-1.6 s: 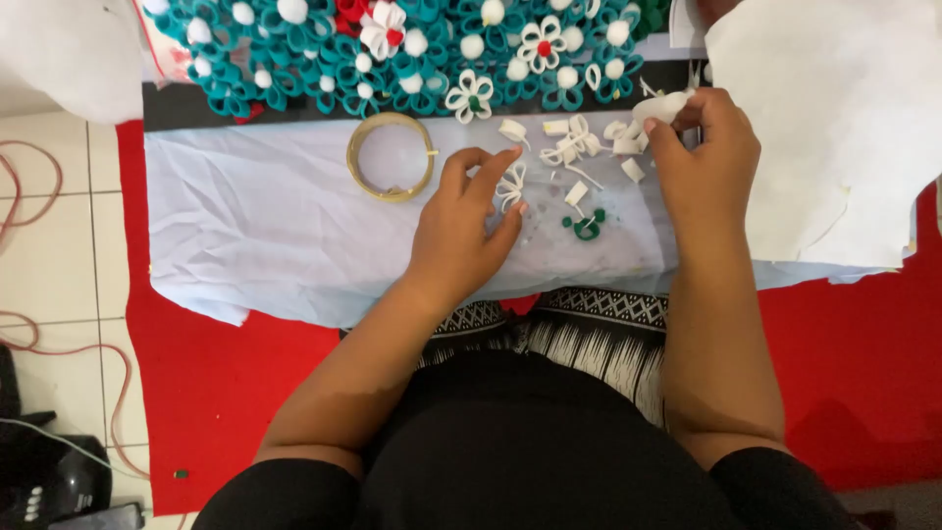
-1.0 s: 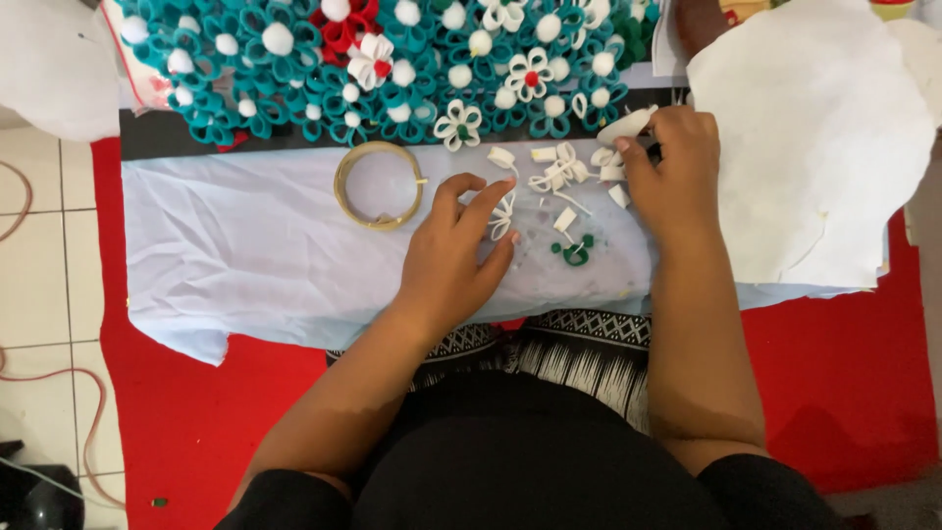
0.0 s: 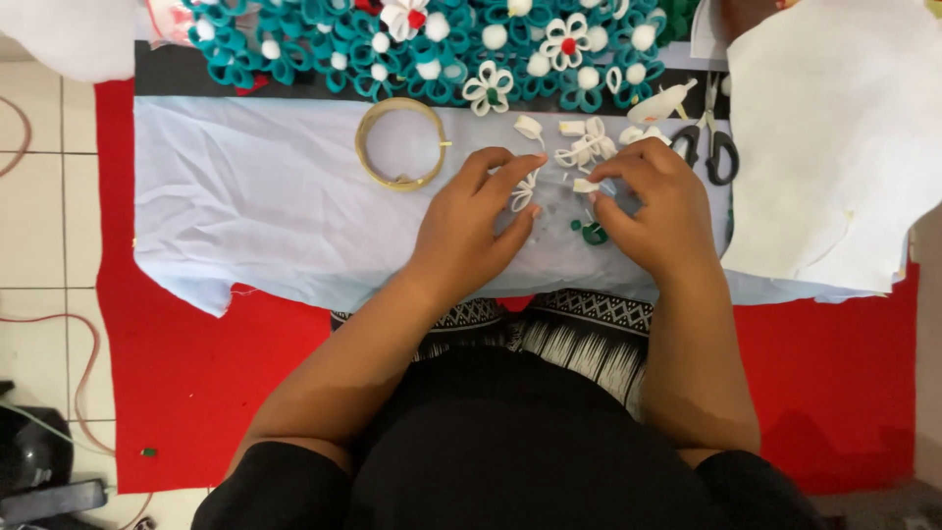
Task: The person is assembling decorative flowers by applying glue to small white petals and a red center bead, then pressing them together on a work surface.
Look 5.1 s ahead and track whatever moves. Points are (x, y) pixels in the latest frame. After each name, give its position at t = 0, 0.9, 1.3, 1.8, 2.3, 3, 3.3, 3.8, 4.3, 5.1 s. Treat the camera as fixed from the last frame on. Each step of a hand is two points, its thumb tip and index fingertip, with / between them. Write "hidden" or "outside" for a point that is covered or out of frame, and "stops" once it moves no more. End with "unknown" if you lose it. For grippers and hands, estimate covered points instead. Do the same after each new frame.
small white glue bottle: (659, 105) (659, 105) (659, 105) (659, 105) (685, 104) (638, 158) (621, 168) (602, 195) stops
white felt loop petal: (584, 185) (547, 204) (555, 186) (523, 198) (546, 222) (550, 234) (551, 217) stops
left hand: (528, 201)/(539, 156) (530, 202)/(534, 154) (520, 199)/(520, 150) (516, 196)/(517, 150) (534, 225)/(552, 192) (540, 231)/(556, 194) (539, 217)/(549, 185) (545, 221)/(556, 188) (542, 218)/(557, 188) (535, 212)/(551, 185)
right hand: (597, 190)/(595, 179) (548, 200)/(542, 195) (550, 189)/(558, 190) (571, 190)/(568, 183) (669, 107)/(703, 100) (623, 167)/(643, 153) (614, 177)/(626, 161) (624, 186)/(605, 183) stops

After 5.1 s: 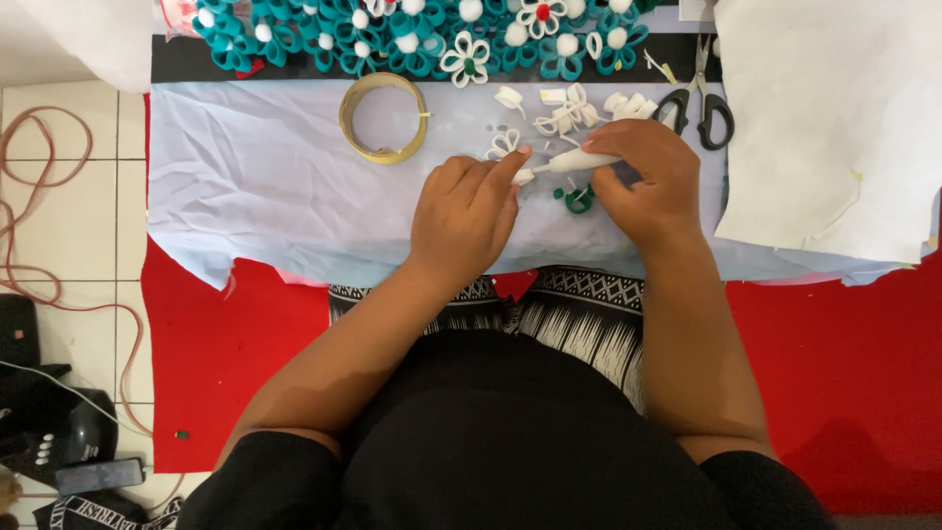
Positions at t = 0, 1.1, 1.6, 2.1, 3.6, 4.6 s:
small white glue bottle: (580, 159) (593, 141) (607, 131) (612, 130) (542, 156) (543, 157)
left hand: (512, 180)/(524, 150) (509, 179)/(525, 150) (514, 184)/(517, 139) (509, 184)/(508, 136) (513, 186)/(511, 133) (501, 184)/(506, 166)
right hand: (606, 155)/(585, 151) (613, 152)/(606, 136) (619, 139)/(620, 127) (619, 140)/(627, 121) (540, 163)/(546, 154) (542, 162)/(550, 155)

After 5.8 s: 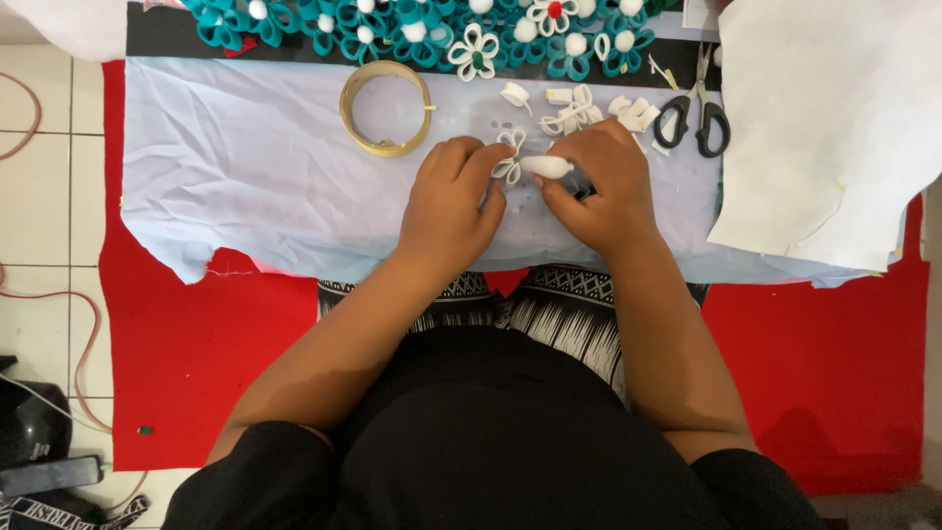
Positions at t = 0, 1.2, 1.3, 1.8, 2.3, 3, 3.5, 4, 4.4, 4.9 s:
small white glue bottle: (546, 166) (549, 160) (548, 161) (554, 150) (557, 151) (628, 72) stops
right hand: (542, 162)/(545, 167) (548, 164)/(557, 162) (546, 165)/(554, 163) (549, 158)/(559, 145) (543, 156)/(556, 141) (619, 90)/(615, 81) (526, 194)/(549, 180) (516, 186)/(532, 188) (516, 181)/(534, 186) (519, 179)/(529, 182)

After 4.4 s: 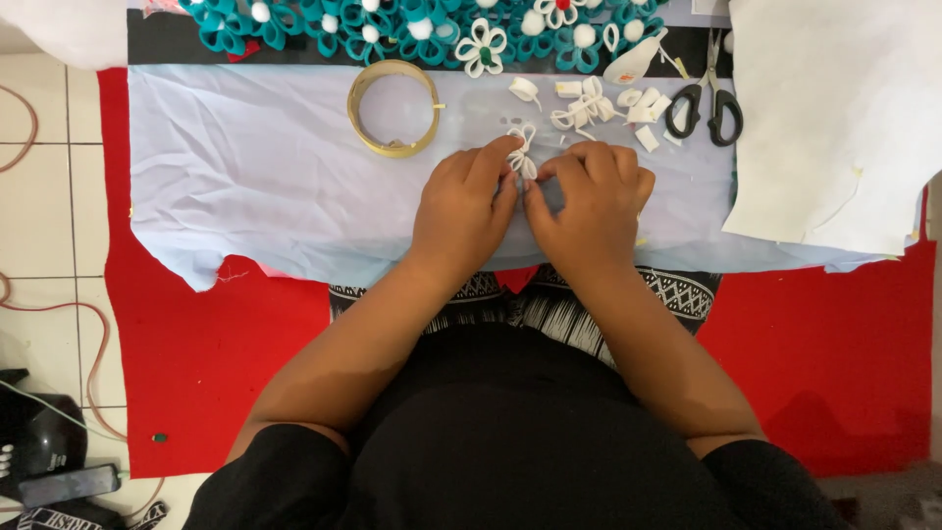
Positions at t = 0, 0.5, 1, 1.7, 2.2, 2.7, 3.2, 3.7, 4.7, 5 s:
partly assembled white felt flower: (523, 150) (522, 151) (522, 152) (541, 144) stops
white felt loop petal: (562, 119) (562, 119) (562, 119) (562, 119) (562, 119) (562, 122) (584, 120) (583, 103) (594, 93) (584, 98)
left hand: (510, 172)/(517, 143) (512, 174)/(519, 145) (514, 175)/(521, 145) (529, 187)/(519, 122) (528, 182)/(514, 110) (534, 177)/(517, 113) (559, 134)/(583, 78) (570, 100)/(588, 47) (581, 106)/(599, 48) (581, 104)/(595, 46)
right hand: (528, 178)/(547, 183) (532, 176)/(543, 178) (530, 178)/(535, 172) (704, 69)/(717, 26) (670, 76)/(668, 74) (575, 124)/(572, 124) (595, 121)/(599, 127) (582, 120)/(582, 100) (597, 105)/(602, 105) (587, 113)/(593, 109)

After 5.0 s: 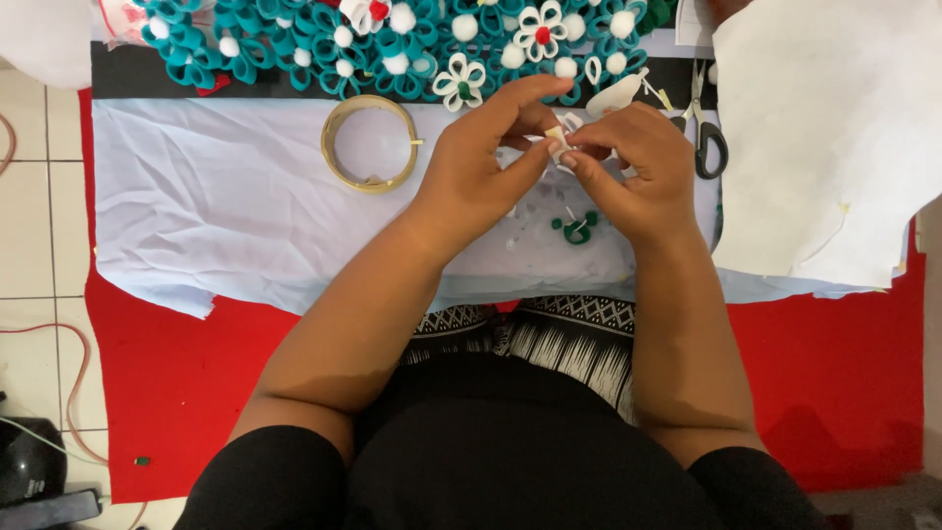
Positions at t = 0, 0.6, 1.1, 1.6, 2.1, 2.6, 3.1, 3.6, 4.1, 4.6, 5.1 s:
small white glue bottle: (615, 96) (631, 100) (629, 107) (623, 113) (618, 114) (619, 107) (603, 130) (600, 132) (604, 130) (620, 119) (683, 77)
white felt loop petal: (556, 138) (547, 124) (540, 122) (542, 130) (526, 139) (537, 99) (535, 116) stops
left hand: (554, 142)/(566, 86) (540, 130)/(550, 95) (538, 130)/(551, 85) (548, 135)/(559, 94) (540, 140)/(547, 73) (524, 109)/(533, 79) (519, 117)/(508, 63) stops
right hand: (561, 150)/(568, 144) (621, 114)/(640, 94) (612, 109)/(642, 101) (607, 116)/(633, 104) (603, 122)/(626, 103) (618, 116)/(630, 102) (604, 137)/(616, 129) (600, 140)/(612, 128) (603, 137)/(617, 130) (625, 123)/(634, 123) (692, 80)/(699, 86)

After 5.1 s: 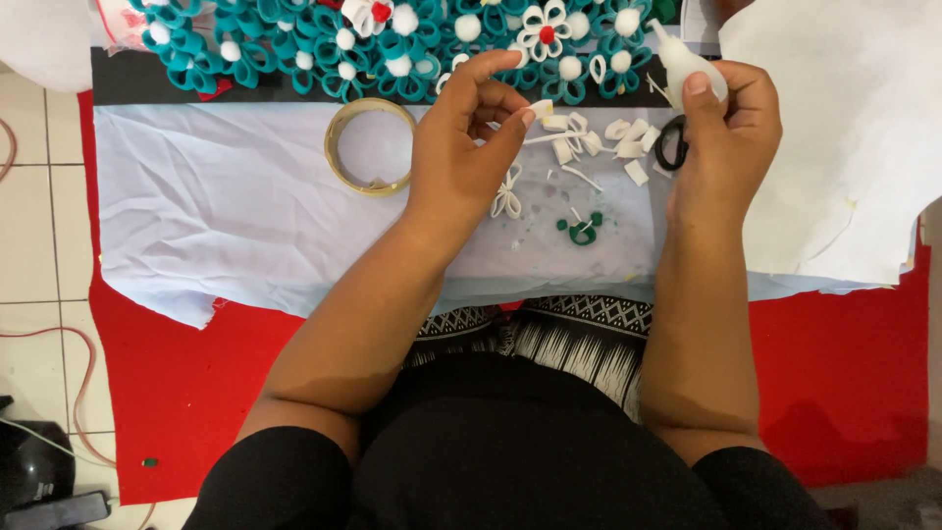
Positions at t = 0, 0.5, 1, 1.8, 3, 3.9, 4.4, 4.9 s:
small white glue bottle: (689, 71) (672, 70) stops
partly assembled white felt flower: (506, 193) (506, 193) (506, 193) (506, 193) (517, 193) (516, 191) (523, 203) (519, 204)
white felt loop petal: (540, 109) (543, 114) (552, 111) (560, 115) (530, 190) stops
left hand: (525, 115)/(518, 60) (528, 119)/(521, 63) (537, 121)/(536, 66) (543, 126)/(538, 69) (520, 215)/(533, 141) (506, 215)/(527, 126) (500, 222)/(536, 138) (501, 212)/(528, 141)
right hand: (699, 73)/(705, 80) (659, 92)/(677, 100) (648, 85)/(665, 100) (601, 125)/(605, 122) (554, 179)/(553, 190) (531, 187)/(539, 180) (537, 186)/(538, 183) (538, 188)/(534, 185)

